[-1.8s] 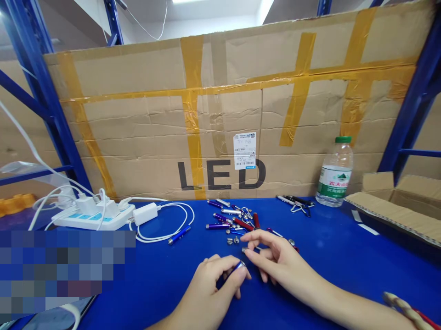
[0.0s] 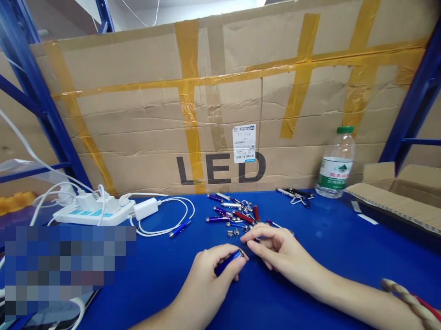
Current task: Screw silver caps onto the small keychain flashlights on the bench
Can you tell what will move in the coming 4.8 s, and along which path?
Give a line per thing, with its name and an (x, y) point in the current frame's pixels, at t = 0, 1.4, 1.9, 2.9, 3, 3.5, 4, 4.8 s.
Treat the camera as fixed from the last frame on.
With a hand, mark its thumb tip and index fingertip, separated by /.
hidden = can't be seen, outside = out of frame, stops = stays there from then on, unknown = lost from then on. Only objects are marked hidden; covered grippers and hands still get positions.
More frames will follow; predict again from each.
small silver cap: (245, 243) (243, 244) (243, 245) (244, 247) (243, 247) (246, 241) (244, 253) (244, 250)
left hand: (245, 254)/(248, 267) (245, 256)/(244, 272) (244, 257)/(245, 272) (246, 256)/(246, 272) (246, 256)/(245, 271) (244, 257)/(247, 268) (245, 259)/(248, 256) (244, 250)/(252, 251)
right hand: (244, 241)/(241, 244) (243, 242)/(241, 242) (243, 244)/(241, 244) (244, 242)/(241, 238) (244, 242)/(241, 240) (248, 235)/(243, 230) (244, 251)/(244, 243) (246, 260)/(241, 250)

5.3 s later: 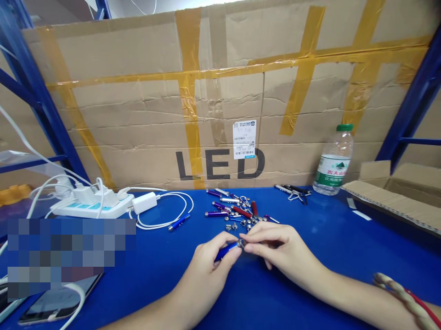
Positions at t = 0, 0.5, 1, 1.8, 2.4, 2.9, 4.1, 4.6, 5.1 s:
blue keychain flashlight: (227, 250) (226, 251) (226, 251) (230, 256) (234, 265) (234, 260) (230, 252) (238, 265) (237, 267)
small silver cap: (242, 243) (243, 242) (242, 243) (244, 253) (248, 263) (246, 258) (242, 248) (249, 266) (249, 267)
left hand: (242, 245)/(251, 244) (242, 245)/(251, 243) (243, 246)/(248, 235) (244, 252)/(256, 258) (240, 263)/(244, 269) (238, 260)/(241, 266) (240, 250)/(251, 248) (245, 264)/(254, 278) (240, 267)/(242, 275)
right hand: (243, 247)/(238, 245) (245, 244)/(238, 238) (244, 244)/(235, 240) (244, 254)/(244, 262) (245, 259)/(254, 276) (241, 266)/(257, 271) (243, 253)/(240, 243) (251, 261)/(258, 281) (244, 273)/(259, 277)

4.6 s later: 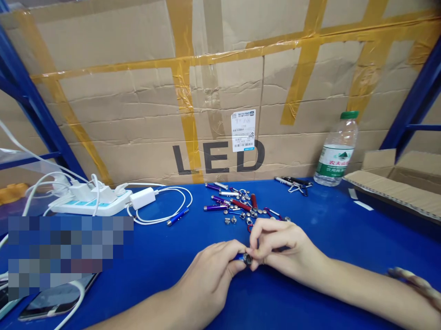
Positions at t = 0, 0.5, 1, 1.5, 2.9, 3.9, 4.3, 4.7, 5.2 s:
blue keychain flashlight: (236, 258) (236, 260) (233, 257) (232, 254) (227, 247) (237, 258) (236, 258) (234, 255) (231, 249)
small silver cap: (248, 259) (248, 260) (245, 255) (244, 250) (241, 239) (249, 257) (247, 255) (245, 252) (243, 245)
left hand: (244, 258)/(253, 271) (239, 260)/(241, 268) (235, 255)/(237, 266) (236, 254)/(241, 257) (237, 242)/(246, 237) (242, 260)/(254, 270) (237, 257)/(247, 266) (237, 257)/(246, 263) (239, 249)/(252, 243)
right hand: (250, 254)/(257, 274) (243, 266)/(258, 270) (237, 267)/(258, 266) (238, 260)/(260, 264) (243, 244)/(237, 239) (246, 259)/(261, 270) (242, 258)/(265, 265) (240, 253)/(261, 262) (238, 249)/(256, 257)

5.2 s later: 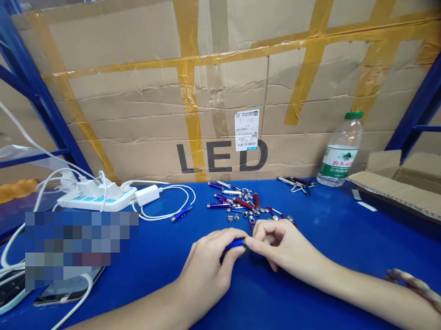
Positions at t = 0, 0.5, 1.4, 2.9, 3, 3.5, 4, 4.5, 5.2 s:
blue keychain flashlight: (234, 245) (230, 243) (243, 258) (231, 241) (229, 239) (224, 235) (229, 241) (232, 244) (237, 252)
small silver cap: (246, 241) (243, 236) (255, 259) (242, 233) (238, 231) (235, 228) (241, 238) (243, 240) (248, 252)
left hand: (242, 245)/(254, 240) (239, 238)/(243, 254) (246, 258)/(255, 273) (239, 241)/(249, 239) (238, 241)/(245, 236) (231, 234)/(240, 236) (237, 239)/(245, 245) (241, 246)/(252, 240) (241, 255)/(245, 259)
right hand: (241, 244)/(258, 253) (246, 239)/(241, 231) (259, 255)/(262, 273) (233, 232)/(253, 244) (232, 230)/(251, 240) (236, 233)/(232, 226) (243, 245)/(242, 243) (244, 244)/(246, 246) (245, 252)/(254, 262)

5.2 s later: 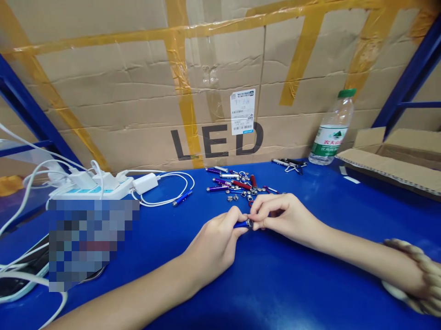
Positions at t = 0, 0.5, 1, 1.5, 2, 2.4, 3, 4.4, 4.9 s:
blue keychain flashlight: (240, 225) (240, 224) (239, 220) (236, 217) (237, 216) (242, 224) (241, 222) stops
small silver cap: (250, 223) (250, 221) (249, 215) (247, 213) (247, 212) (252, 225) (251, 219) stops
left hand: (243, 226)/(247, 229) (243, 226)/(248, 229) (245, 221)/(252, 218) (242, 220)/(249, 218) (241, 216)/(251, 218) (246, 230)/(248, 230) (244, 224)/(253, 221) (244, 219)/(253, 211) (244, 220)/(252, 225)
right hand: (248, 222)/(256, 231) (246, 224)/(259, 229) (247, 217)/(257, 225) (246, 215)/(253, 223) (255, 214)/(248, 216) (254, 219)/(256, 231) (245, 224)/(256, 228) (253, 220)/(252, 221) (256, 218)/(255, 224)

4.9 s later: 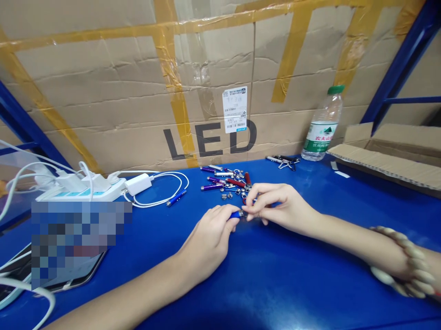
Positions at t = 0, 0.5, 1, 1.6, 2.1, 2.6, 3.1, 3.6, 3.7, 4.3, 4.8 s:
blue keychain flashlight: (234, 216) (238, 226) (235, 223) (233, 219) stops
small silver cap: (244, 214) (247, 225) (244, 222) (242, 215) (241, 213) stops
left hand: (237, 217)/(245, 222) (240, 228)/(249, 233) (237, 224)/(246, 228) (237, 219)/(246, 217) (237, 218)/(246, 216) (236, 217)/(245, 216) (236, 217)/(245, 216) (237, 217)/(243, 220) stops
right hand: (248, 215)/(247, 221) (251, 223)/(255, 235) (244, 222)/(252, 226) (239, 218)/(249, 224) (241, 215)/(247, 219) stops

